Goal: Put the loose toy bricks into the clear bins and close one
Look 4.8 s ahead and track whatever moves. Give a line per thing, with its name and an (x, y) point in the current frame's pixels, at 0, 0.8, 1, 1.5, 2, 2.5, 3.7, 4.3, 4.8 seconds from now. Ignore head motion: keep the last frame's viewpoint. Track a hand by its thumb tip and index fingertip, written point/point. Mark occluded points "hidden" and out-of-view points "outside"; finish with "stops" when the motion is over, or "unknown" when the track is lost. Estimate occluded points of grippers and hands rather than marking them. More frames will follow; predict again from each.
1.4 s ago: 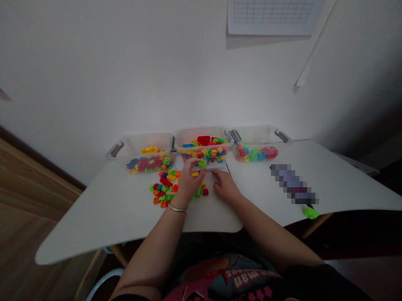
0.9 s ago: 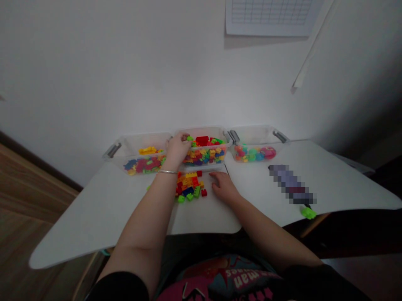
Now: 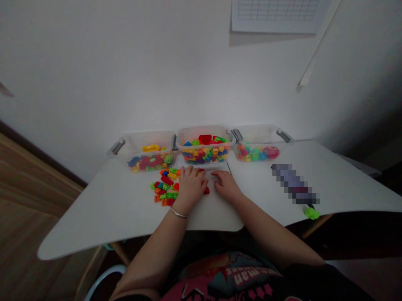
small yellow toy brick: hidden hidden (205, 176) (189, 152) (190, 139) hidden hidden hidden hidden
small red toy brick: (207, 191) (207, 191) (207, 191) (207, 191) (207, 191) (207, 191) (201, 165) (195, 142) hidden
left hand: (206, 180)/(207, 174) (206, 179)/(206, 175) (207, 178)/(207, 172) (194, 154)/(189, 148) (194, 141)/(192, 138) (201, 158)/(200, 152) (204, 167)/(204, 162) (202, 143)/(198, 140) (199, 147)/(199, 142)

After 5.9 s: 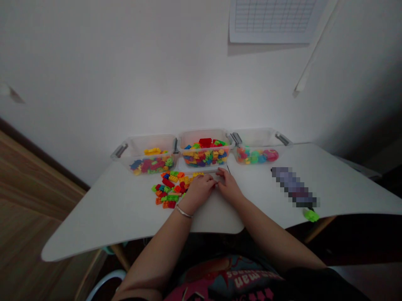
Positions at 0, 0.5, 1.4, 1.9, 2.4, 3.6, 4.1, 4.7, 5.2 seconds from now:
small red toy brick: (209, 178) (210, 181) (193, 143) hidden hidden hidden hidden hidden hidden
yellow toy brick: (201, 175) (201, 175) (201, 175) (201, 175) (201, 175) (211, 180) (224, 133) hidden hidden
left hand: (213, 187)/(216, 186) (209, 184)/(214, 180) (197, 142)/(198, 141) (194, 164)/(193, 158) (203, 181)/(202, 173) (204, 184)/(202, 180) (203, 185)/(201, 182) (202, 184)/(197, 172) (193, 182)/(196, 171)
right hand: (220, 183)/(217, 169) (219, 185)/(212, 180) (212, 189)/(211, 177) (214, 189)/(213, 176) (215, 189)/(213, 176) (216, 183)/(214, 178) (226, 140)/(228, 141) (221, 145)/(221, 138) (203, 188)/(197, 182)

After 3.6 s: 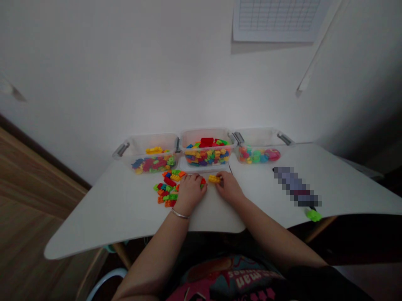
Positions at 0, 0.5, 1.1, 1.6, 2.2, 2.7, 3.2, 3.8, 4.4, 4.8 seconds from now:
yellow toy brick: (214, 179) (227, 132) hidden hidden hidden hidden hidden hidden hidden hidden
orange toy brick: (203, 181) (203, 181) (203, 181) (202, 182) (214, 177) (214, 177) (215, 173) (193, 208) (206, 186) (214, 172)
pile of colorful toy bricks: (171, 187) (171, 187) (171, 187) (171, 187) (171, 187) (181, 185) (187, 188) (190, 184) (199, 183) (202, 184)
blue toy brick: (194, 188) (194, 188) (194, 188) (194, 188) (194, 188) (194, 188) (204, 186) (217, 181) stops
left hand: (206, 183)/(204, 179) (205, 184)/(202, 181) (204, 183)/(199, 171) (196, 181)/(198, 170) (198, 179)/(200, 171) (180, 179)/(170, 173) (197, 179)/(192, 169) (181, 175)/(182, 170) (192, 180)/(192, 172) (182, 177)/(175, 170)
right hand: (218, 183)/(215, 177) (228, 139)/(230, 140) (223, 144)/(223, 137) (205, 187)/(199, 181) (215, 180)/(213, 175) (214, 179)/(213, 175) (217, 176)/(214, 171) (195, 210)/(188, 208) (207, 190)/(204, 184) (216, 176)/(216, 170)

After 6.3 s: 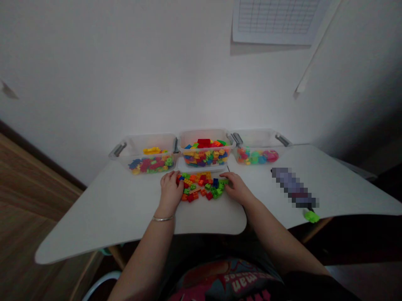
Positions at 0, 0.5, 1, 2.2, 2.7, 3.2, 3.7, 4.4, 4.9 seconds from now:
green toy brick: (224, 181) (225, 181) (230, 157) hidden hidden hidden hidden hidden hidden
blue toy brick: (215, 182) (215, 182) (215, 182) (215, 180) (217, 175) (217, 173) (216, 162) (212, 140) (214, 140)
right hand: (228, 186)/(219, 178) (227, 184)/(224, 179) (232, 162)/(233, 157) (214, 184)/(210, 178) (224, 178)/(219, 174) (217, 178)/(217, 173) (222, 164)/(220, 163) (215, 139)/(216, 139) (216, 167)/(214, 161)

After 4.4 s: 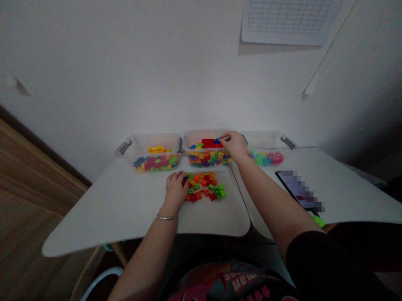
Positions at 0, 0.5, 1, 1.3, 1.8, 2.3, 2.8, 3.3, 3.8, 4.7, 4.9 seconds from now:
green toy brick: hidden hidden hidden (221, 182) (221, 184) (219, 182) (208, 163) (194, 146) hidden hidden hidden
green toy brick: hidden hidden hidden hidden (227, 185) (227, 184) (228, 184) (228, 185) (228, 184) (216, 179) (204, 161)
left hand: (186, 181)/(188, 176) (186, 181)/(188, 176) (187, 181)/(189, 175) (187, 181)/(190, 176) (192, 182)/(195, 177) (216, 187)/(218, 179) (208, 167)/(208, 160) (193, 144)/(192, 142) (203, 164)/(206, 160) (215, 183)/(213, 179) (204, 164)/(200, 161)
right hand: (220, 139)/(221, 139) (221, 167)/(219, 162) (223, 187)/(219, 182) (222, 182)/(220, 179) (224, 185)/(221, 182) stops

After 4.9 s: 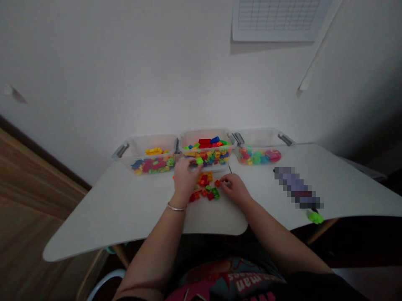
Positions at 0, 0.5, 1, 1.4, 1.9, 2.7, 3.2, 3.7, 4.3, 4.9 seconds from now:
green toy brick: (200, 161) (188, 138) hidden hidden hidden hidden hidden hidden hidden hidden
small orange toy brick: (217, 183) (218, 182) (218, 182) (220, 181) (209, 170) (189, 149) (192, 139) hidden hidden hidden
left hand: (200, 165)/(196, 162) (189, 141)/(184, 141) (187, 141)/(187, 136) (218, 183)/(218, 182) (221, 186)/(218, 186) (194, 150)/(195, 148) (192, 142)/(191, 141) (204, 157)/(207, 154) (216, 183)/(215, 182) (217, 184)/(215, 179)
right hand: (222, 184)/(220, 183) (221, 184)/(219, 184) (222, 184)/(219, 183) (225, 183)/(221, 180) (225, 182)/(222, 174) (225, 182)/(221, 177) (225, 182)/(221, 180) stops

